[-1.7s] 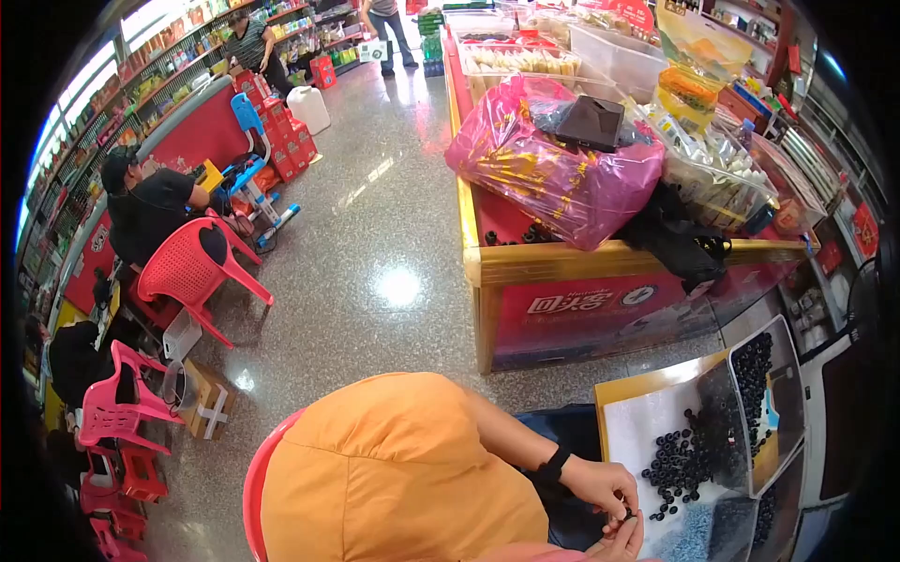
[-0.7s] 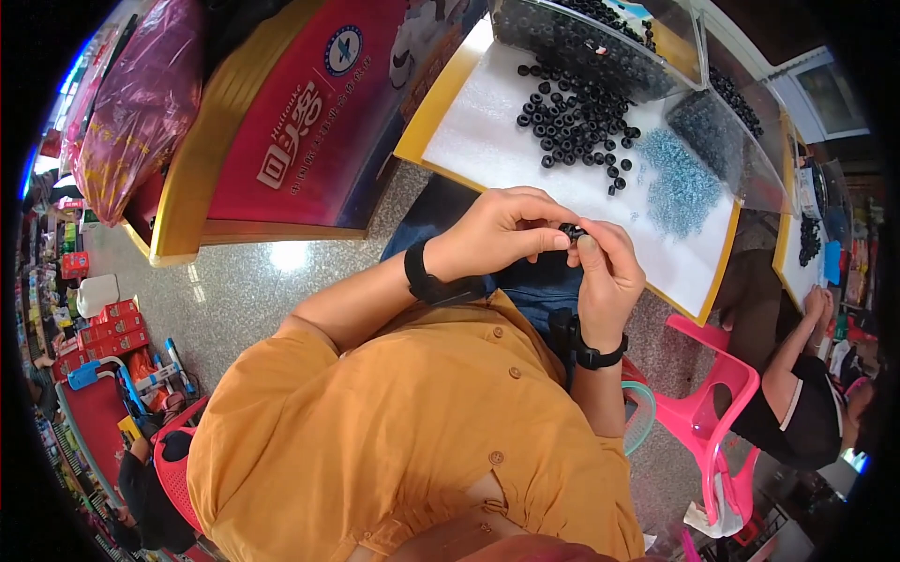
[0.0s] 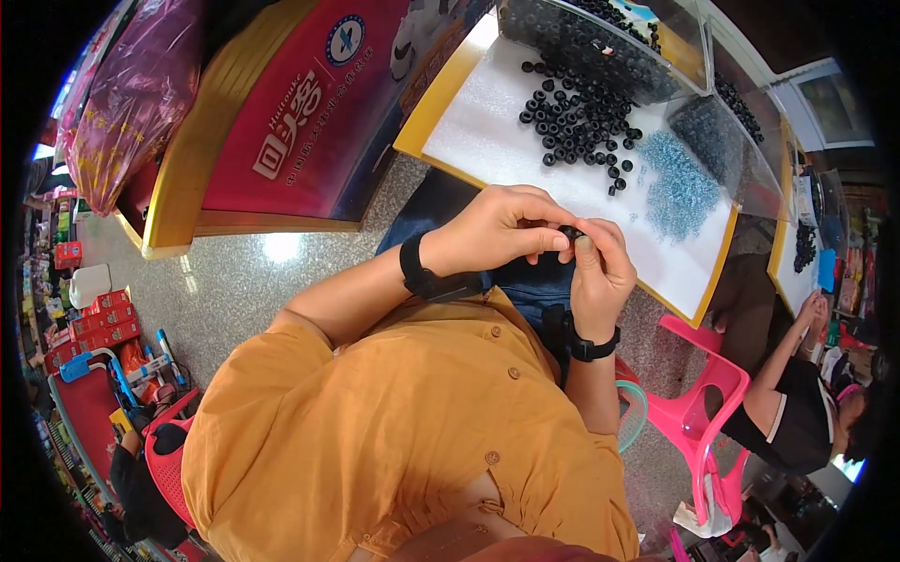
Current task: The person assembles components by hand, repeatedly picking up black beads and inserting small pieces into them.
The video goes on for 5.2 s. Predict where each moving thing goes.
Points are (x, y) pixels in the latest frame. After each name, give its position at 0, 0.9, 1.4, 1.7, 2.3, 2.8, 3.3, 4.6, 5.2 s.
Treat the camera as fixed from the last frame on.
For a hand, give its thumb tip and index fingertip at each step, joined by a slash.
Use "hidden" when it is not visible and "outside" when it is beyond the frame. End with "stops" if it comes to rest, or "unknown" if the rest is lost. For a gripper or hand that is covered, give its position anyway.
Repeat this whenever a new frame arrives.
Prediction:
black bead: hidden hidden hidden hidden (639, 131) (574, 208) (567, 225) hidden hidden
left hand: (562, 243)/(575, 226) (561, 255)/(582, 233) (563, 239)/(583, 212) (560, 226)/(575, 201) (559, 220)/(569, 205) (560, 203)/(574, 209) (560, 221)/(572, 227) (585, 215)/(587, 211) (618, 215)/(613, 208)
right hand: (579, 240)/(575, 222) (587, 245)/(558, 235) (586, 228)/(573, 216) (773, 140)/(785, 129) (644, 132)/(642, 124) (567, 218)/(573, 196) (559, 236)/(567, 213) (632, 208)/(628, 203) (628, 218)/(624, 209)

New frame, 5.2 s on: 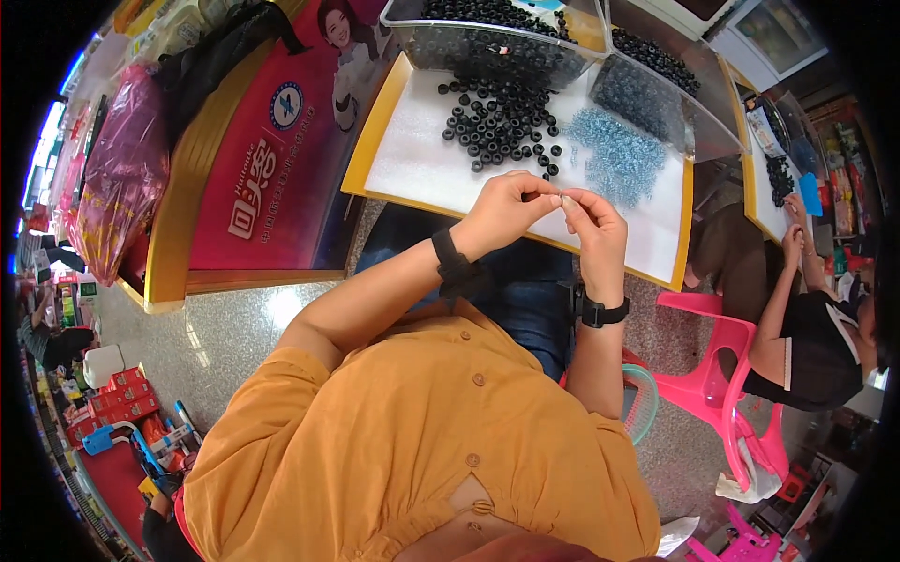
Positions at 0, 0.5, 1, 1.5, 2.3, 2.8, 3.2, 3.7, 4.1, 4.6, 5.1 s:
black bead: hidden (539, 197) hidden hidden (516, 193) (509, 208) (503, 221) (505, 229) (506, 229) (502, 220) (494, 204)
left hand: (558, 201)/(554, 196) (563, 199)/(558, 194) (566, 201)/(562, 195) (545, 180)/(542, 195) (522, 155)/(548, 185) (511, 202)/(523, 216) (506, 230)/(514, 221) (508, 238)/(517, 228) (501, 222)/(512, 229) (498, 216)/(508, 224) (494, 211)/(501, 201)
right hand: (567, 200)/(564, 193) (577, 188)/(561, 209) (575, 191)/(561, 214) (567, 195)/(568, 190) (565, 202)/(566, 189) (519, 220)/(519, 209) (574, 203)/(576, 194) (513, 231)/(512, 218) (511, 240)/(505, 221) (504, 228)/(501, 208) (551, 114)/(548, 111)

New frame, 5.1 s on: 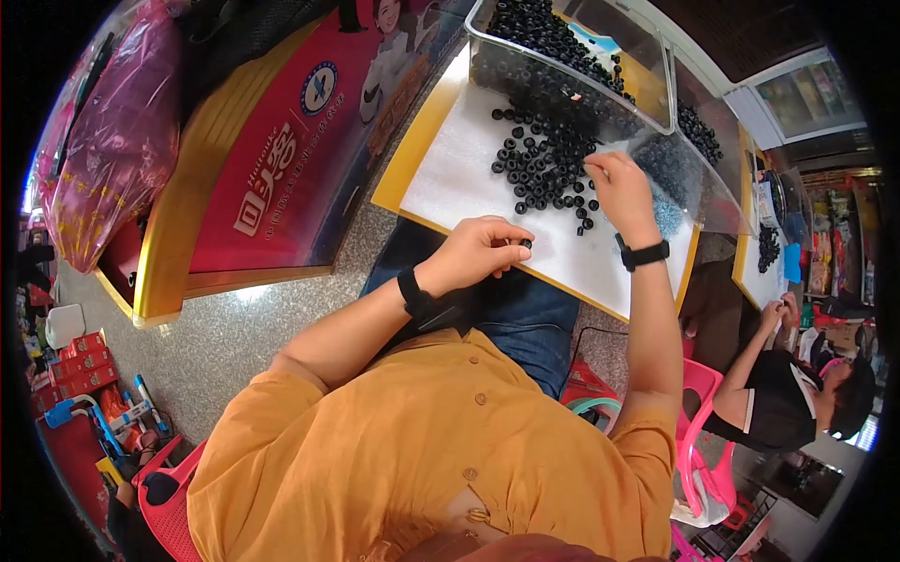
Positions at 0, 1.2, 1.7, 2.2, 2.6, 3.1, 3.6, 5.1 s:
black bead: (526, 244) (528, 237) (536, 261) (540, 272) (542, 277) (539, 289) (587, 249) hidden
left hand: (526, 252)/(532, 242) (530, 248)/(536, 236) (536, 277)/(542, 255) (537, 284)/(546, 261) (539, 292)/(550, 268) (531, 299)/(553, 278) (542, 291)/(556, 266) (532, 273)/(540, 248)
right hand: (594, 164)/(592, 160) (577, 184)/(577, 181) (555, 270)/(556, 256) (549, 279)/(555, 268) (554, 280)/(558, 266) (549, 286)/(538, 282) (598, 245)/(584, 244) (547, 259)/(541, 251)

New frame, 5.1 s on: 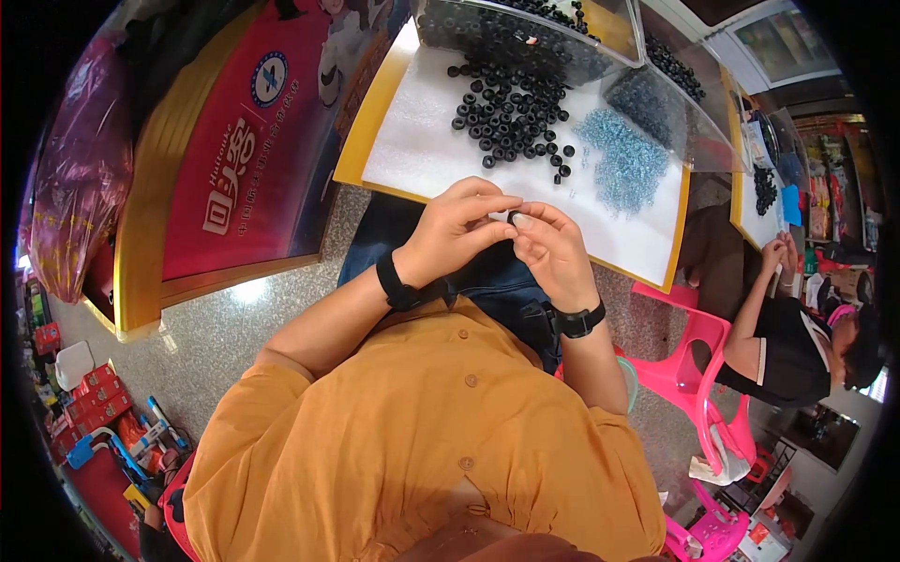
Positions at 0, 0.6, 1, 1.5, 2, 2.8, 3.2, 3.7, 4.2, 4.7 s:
black bead: (512, 216) (517, 218) (521, 226) (514, 215) (514, 211) (519, 228) (523, 237) (552, 199) hidden hidden
small black cap: (557, 180) (557, 180) (557, 180) (557, 179) (550, 186) (525, 230) (528, 238) (553, 199) hidden hidden
left hand: (510, 229)/(516, 203) (516, 231)/(520, 211) (517, 232)/(523, 223) (515, 224)/(521, 215) (514, 220)/(519, 205) (518, 237)/(520, 218) (519, 250)/(531, 224) (518, 245)/(533, 212) (511, 224)/(517, 196) (511, 220)/(519, 205)
right hand: (525, 213)/(517, 206) (565, 202)/(566, 194) (531, 234)/(527, 220) (562, 191)/(561, 178) (558, 191)/(555, 180) (533, 227)/(528, 217) (541, 227)/(512, 226) (560, 205)/(548, 196) (606, 125)/(603, 114) (575, 160)/(575, 146)

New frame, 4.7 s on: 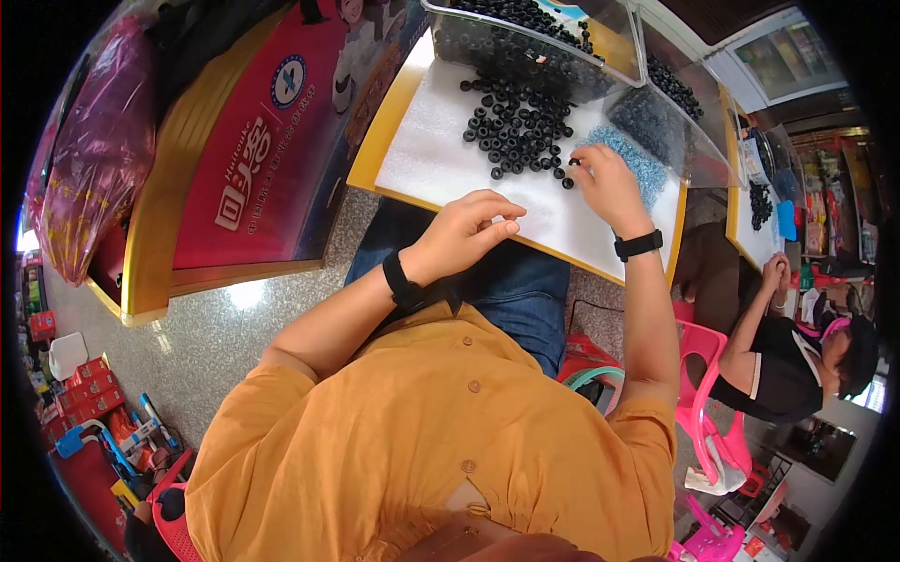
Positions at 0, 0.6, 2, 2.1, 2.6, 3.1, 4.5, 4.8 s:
black bead: (574, 162) (523, 234) (524, 240) (525, 242) (524, 240) (516, 223) (510, 212) (510, 204)
small black cap: hidden hidden hidden hidden hidden hidden (545, 124) (533, 199)
left hand: (514, 229)/(522, 215) (516, 222)/(516, 241) (526, 248)/(531, 235) (525, 254)/(532, 237) (524, 254)/(528, 235) (519, 231)/(524, 219) (510, 221)/(512, 206) (512, 213)/(518, 196)
right hand: (575, 173)/(574, 160) (523, 250)/(523, 223) (559, 242)/(556, 242) (541, 245)/(540, 246) (531, 234)/(520, 243) (568, 191)/(567, 191) (546, 128)/(551, 123) (539, 206)/(542, 197)

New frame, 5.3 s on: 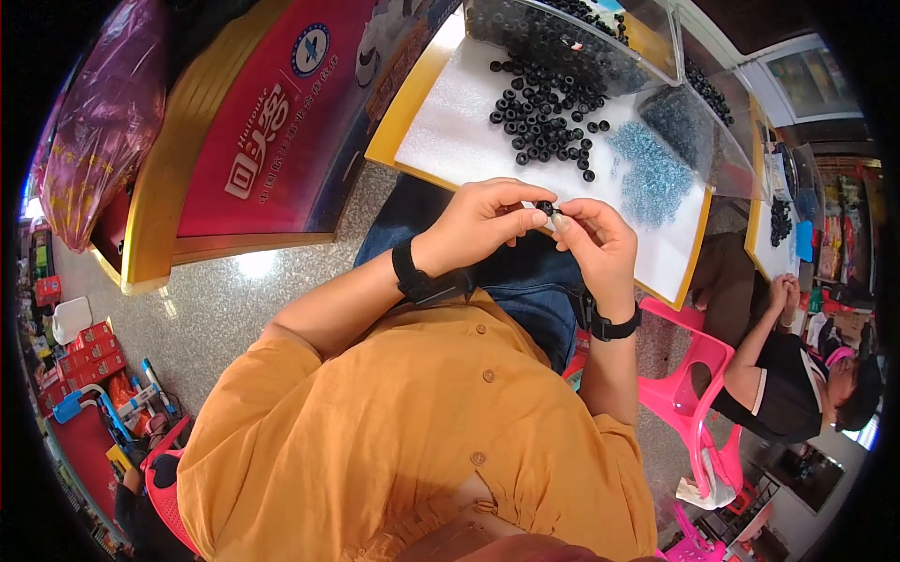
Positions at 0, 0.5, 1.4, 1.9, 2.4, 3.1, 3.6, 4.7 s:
black bead: (543, 208) (545, 214) (550, 221) (551, 224) (551, 231) (550, 230) (552, 233) (551, 241)
small black cap: (557, 212) (558, 214) (559, 221) (559, 225) (558, 234) (557, 233) (571, 235) (559, 241)
left hand: (541, 217)/(552, 200) (546, 226)/(557, 205) (547, 228)/(559, 213) (549, 231)/(559, 218) (546, 242)/(560, 223) (548, 239)/(561, 224) (550, 242)/(559, 232) (545, 249)/(563, 227)
right hand: (560, 219)/(559, 208) (568, 219)/(562, 205) (563, 227)/(561, 213) (569, 229)/(563, 215) (572, 238)/(560, 220) (569, 233)/(562, 225) (569, 242)/(573, 225) (568, 245)/(562, 236)

